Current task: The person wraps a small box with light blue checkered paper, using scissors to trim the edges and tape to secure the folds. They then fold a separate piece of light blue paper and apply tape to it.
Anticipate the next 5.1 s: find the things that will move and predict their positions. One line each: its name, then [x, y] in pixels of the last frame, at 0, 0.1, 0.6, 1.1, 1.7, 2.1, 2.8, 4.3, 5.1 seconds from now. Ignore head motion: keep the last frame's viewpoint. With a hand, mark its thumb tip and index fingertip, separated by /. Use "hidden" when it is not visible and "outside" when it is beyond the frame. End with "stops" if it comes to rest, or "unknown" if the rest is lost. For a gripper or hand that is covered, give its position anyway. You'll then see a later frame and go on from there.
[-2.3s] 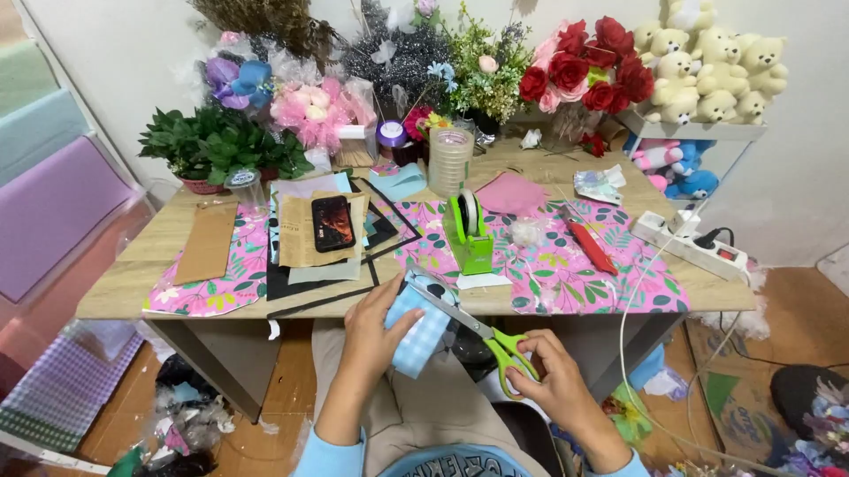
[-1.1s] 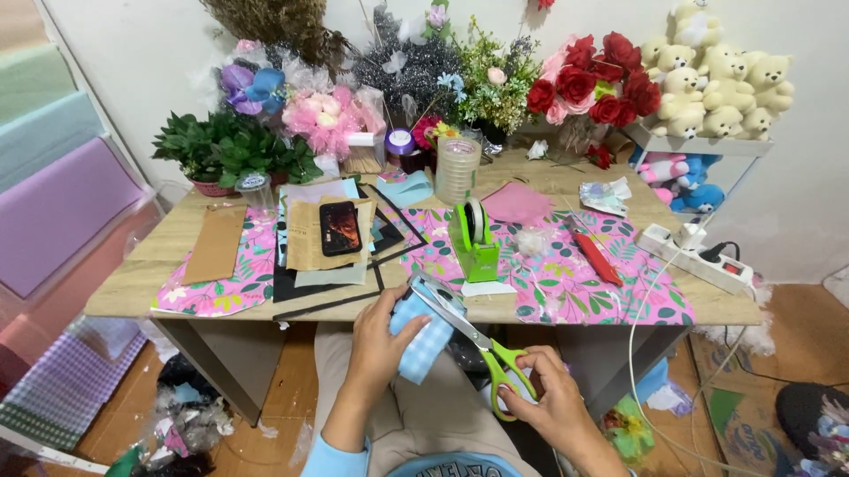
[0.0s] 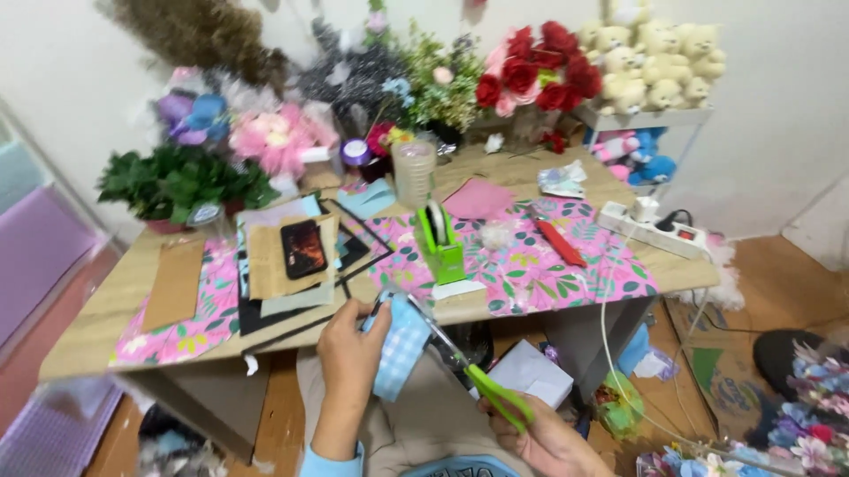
light blue checkered box: [399, 346] [401, 344] [402, 346] [373, 338] [378, 322] [392, 291] [387, 290] [384, 295] [386, 298]
green-handled scissors: [467, 367] [467, 368] [466, 372] [469, 379] [471, 382] [477, 357] [489, 354] [465, 336] [460, 336]
translucent heart-patterned wrapping sheet: [387, 299] [388, 297] [404, 299] [374, 294] [371, 307] [381, 278] [372, 280] [376, 299] [374, 304]
left hand: [386, 309]/[375, 323] [390, 305]/[374, 316] [389, 301]/[389, 291] [336, 303]/[337, 291] [304, 307]/[311, 302] [339, 314]/[307, 300] [387, 311]/[388, 301] [409, 325]/[411, 318] [418, 336]/[420, 324]
right hand: [499, 392]/[482, 405] [494, 402]/[482, 409] [500, 399]/[486, 408] [499, 417]/[490, 411] [504, 438]/[476, 420] [489, 405]/[476, 395] [512, 402]/[516, 377] [480, 387]/[500, 352] [479, 380]/[498, 350]

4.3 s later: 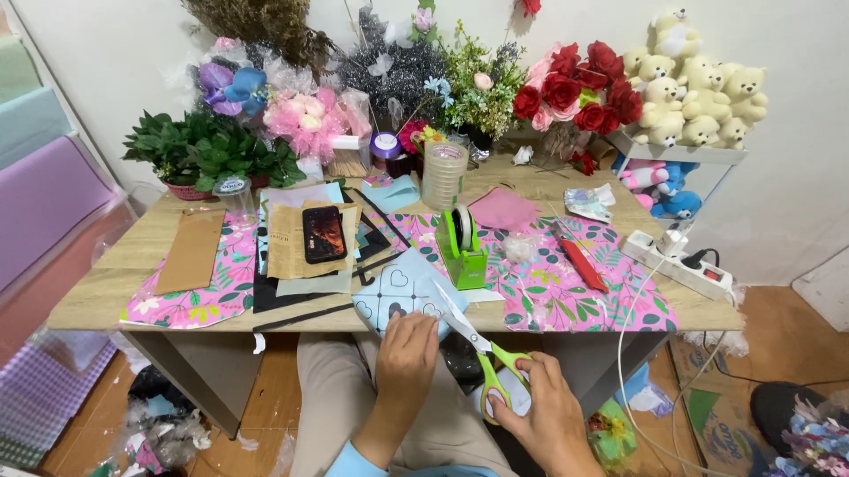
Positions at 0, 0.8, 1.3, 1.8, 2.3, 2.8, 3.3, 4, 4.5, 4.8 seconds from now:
light blue checkered box: [411, 294] [410, 297] [406, 293] [406, 298] [399, 300] [393, 298] [386, 292] [408, 292] stops
green-handled scissors: [483, 346] [479, 345] [467, 334] [461, 329] [446, 310] [429, 296] [421, 289] [521, 297] [508, 284] [508, 290]
translucent heart-patterned wrapping sheet: [402, 297] [399, 301] [395, 298] [394, 302] [388, 305] [382, 301] [374, 297] [369, 283] [350, 286] [345, 294]
left hand: [432, 327]/[435, 320] [438, 339]/[443, 328] [435, 336]/[439, 324] [433, 340]/[437, 329] [428, 343]/[434, 333] [429, 337]/[432, 328] [423, 333]/[424, 324] [393, 315]/[370, 296] [347, 317]/[345, 305] [341, 322]/[342, 293]
right hand: [493, 399]/[517, 366] [492, 392]/[515, 364] [480, 380]/[503, 356] [477, 374]/[497, 352] [464, 353]/[482, 327] [448, 333]/[461, 311] [436, 323]/[449, 306] [530, 329]/[546, 321] [510, 303]/[530, 276] [415, 344]/[433, 284]

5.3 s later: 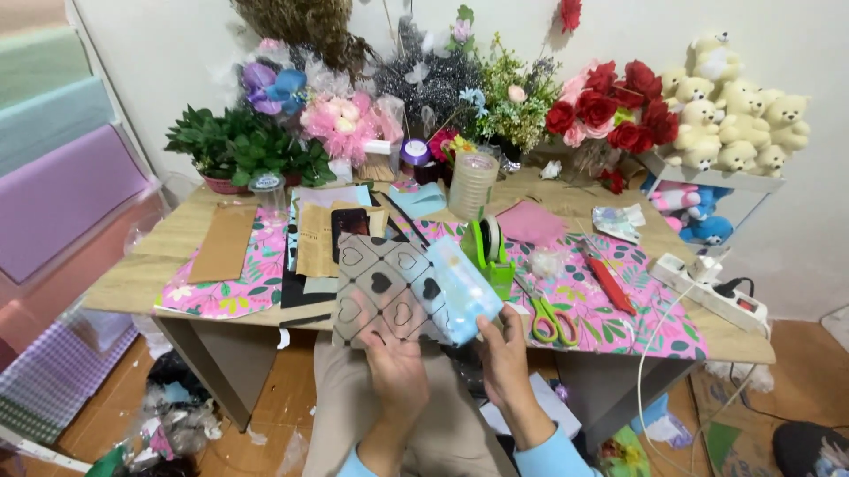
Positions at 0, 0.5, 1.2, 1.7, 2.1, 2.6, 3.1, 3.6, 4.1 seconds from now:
translucent heart-patterned wrapping sheet: [381, 289] [381, 280] [388, 258] [404, 263] [393, 259] [388, 265] stops
left hand: [362, 338]/[359, 298] [418, 320]/[416, 302] [426, 327]/[426, 321] [429, 308]/[411, 288] [440, 317]/[420, 274] [437, 323]/[419, 291] [431, 318]/[430, 313] [426, 301]/[426, 305] [436, 322]/[437, 320]
right hand: [483, 319]/[490, 304] [473, 322]/[490, 306] [477, 313]/[485, 308] [462, 340]/[475, 315] [473, 327]/[481, 304] [491, 314]/[491, 292] [488, 310]/[486, 290] [529, 318]/[546, 308] [540, 329]/[561, 343]

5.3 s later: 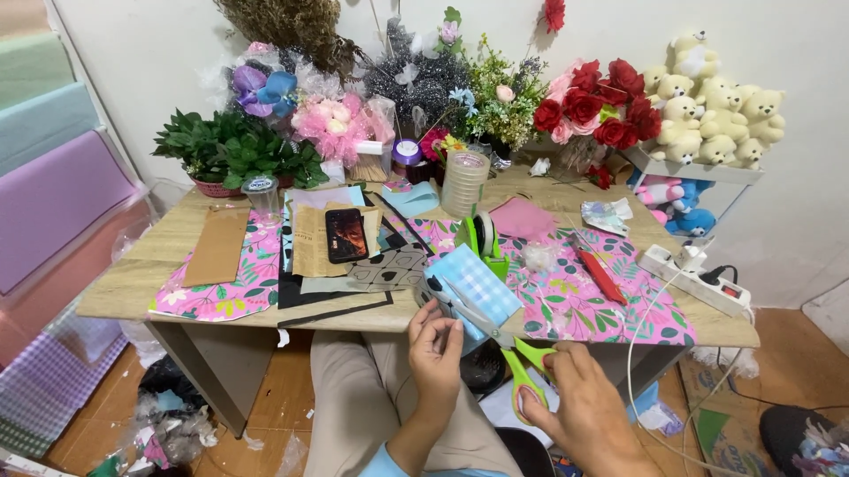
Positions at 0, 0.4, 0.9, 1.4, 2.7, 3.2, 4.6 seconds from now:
green-handled scissors: [504, 341] [491, 334] [490, 335] [499, 343] [505, 333] [501, 327] [527, 286]
translucent heart-patterned wrapping sheet: [394, 270] [398, 266] [400, 264] [404, 262] [403, 258] [403, 255] [380, 292]
left hand: [457, 326]/[460, 327] [460, 321]/[462, 322] [460, 320]/[463, 322] [463, 316]/[443, 265] [461, 308]/[420, 264] [462, 309]/[417, 262] [447, 285]/[427, 263]
right hand: [524, 394]/[546, 367] [507, 386]/[525, 365] [505, 384]/[520, 365] [510, 402]/[534, 368] [518, 380]/[539, 355] [522, 373]/[533, 347] [504, 320]/[513, 307]

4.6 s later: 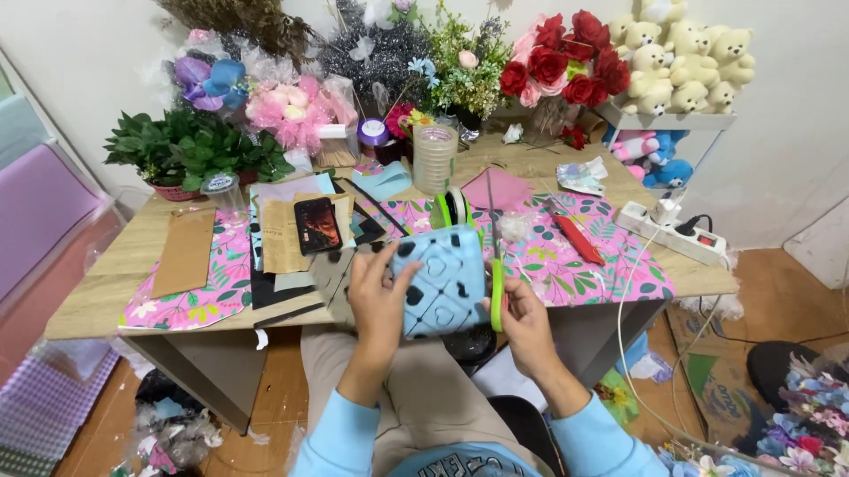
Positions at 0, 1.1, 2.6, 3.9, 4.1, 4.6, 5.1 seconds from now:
light blue checkered box: [440, 281] [419, 262] [430, 268] [449, 269] [451, 268] [455, 271] [423, 269]
green-handled scissors: [496, 260] [483, 252] [495, 326] [470, 322] [469, 325] [477, 333] [454, 325]
translucent heart-patterned wrapping sheet: [350, 281] [341, 292] [398, 307] [415, 306] [416, 304] [419, 307] [411, 323]
left hand: [419, 266]/[395, 246] [392, 304]/[392, 264] [400, 317]/[408, 304] [425, 326]/[431, 329] [425, 326]/[433, 331] [418, 326]/[429, 322] [392, 334]/[405, 331]
right hand: [478, 295]/[487, 281] [473, 278]/[473, 277] [525, 384]/[546, 346] [492, 372]/[512, 342] [490, 372]/[510, 349] [498, 383]/[519, 355] [483, 367]/[496, 330]

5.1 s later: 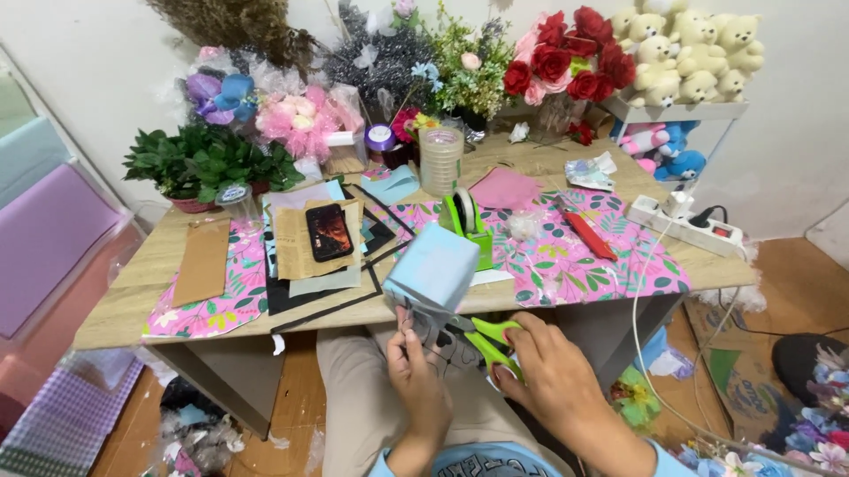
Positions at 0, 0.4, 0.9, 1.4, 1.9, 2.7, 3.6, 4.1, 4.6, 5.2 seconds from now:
light blue checkered box: [434, 272] [429, 265] [431, 263] [439, 265] [445, 282] [398, 253] [409, 271] [413, 271] stops
green-handled scissors: [467, 326] [465, 319] [467, 319] [469, 315] [491, 308] [511, 245] [475, 241] [463, 341] [481, 332] [470, 325]
translucent heart-patterned wrapping sheet: [424, 325] [415, 312] [423, 314] [422, 308] [395, 289] [448, 280] [301, 280] [310, 292] [315, 305] [318, 321]
left hand: [407, 337]/[419, 333] [406, 324]/[415, 312] [417, 321]/[425, 308] [420, 326]/[427, 313] [403, 307]/[384, 292] [455, 271]/[442, 247] [314, 265]/[316, 304] [364, 280]/[376, 288] [364, 289]/[362, 288] [384, 292]/[388, 284]
right hand: [498, 366]/[509, 329] [494, 367]/[511, 328] [499, 355]/[508, 333] [499, 361]/[509, 328] [510, 353]/[508, 341] [472, 252]/[470, 258] [475, 273]/[478, 277] [498, 362]/[482, 392] [505, 378]/[525, 354] [489, 374]/[511, 357]

